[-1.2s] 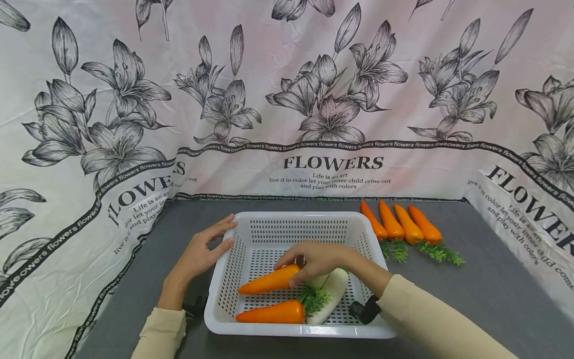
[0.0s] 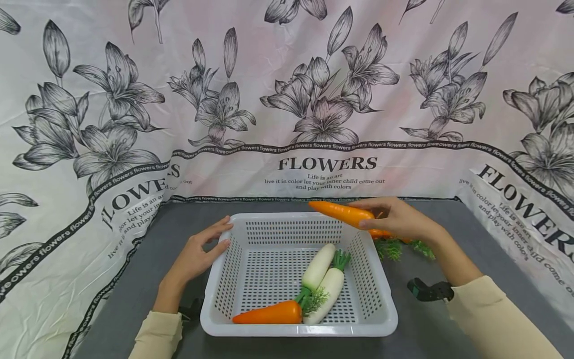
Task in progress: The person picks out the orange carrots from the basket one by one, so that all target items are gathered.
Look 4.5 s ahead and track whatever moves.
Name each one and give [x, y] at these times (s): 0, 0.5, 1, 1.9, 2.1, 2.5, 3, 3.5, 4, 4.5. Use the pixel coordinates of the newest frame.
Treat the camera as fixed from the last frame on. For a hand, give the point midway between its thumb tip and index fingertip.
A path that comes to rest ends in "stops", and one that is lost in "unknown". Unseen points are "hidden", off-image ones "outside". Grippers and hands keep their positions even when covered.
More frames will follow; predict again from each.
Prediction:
orange carrot: [345, 213] [399, 206] [437, 213] [434, 222] [434, 222] [435, 223] stops
right hand: [357, 215] [406, 208] [442, 213] [444, 224] [445, 223] [447, 225] [449, 222] [417, 190] [349, 197] [305, 241]

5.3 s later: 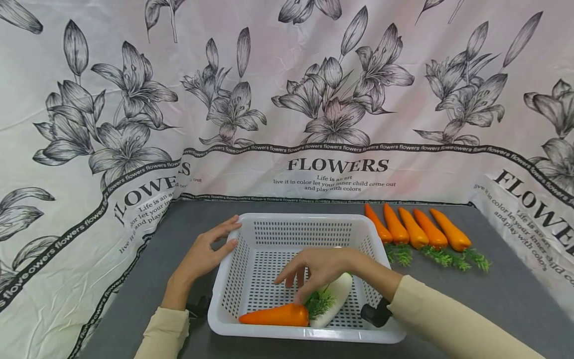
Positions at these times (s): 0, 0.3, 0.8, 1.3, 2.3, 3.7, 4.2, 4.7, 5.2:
orange carrot: [278, 316] [278, 316] [277, 316] [284, 294] [371, 219] [472, 228] stops
right hand: [290, 290] [288, 306] [290, 309] [300, 289] [383, 220] [482, 232] stops

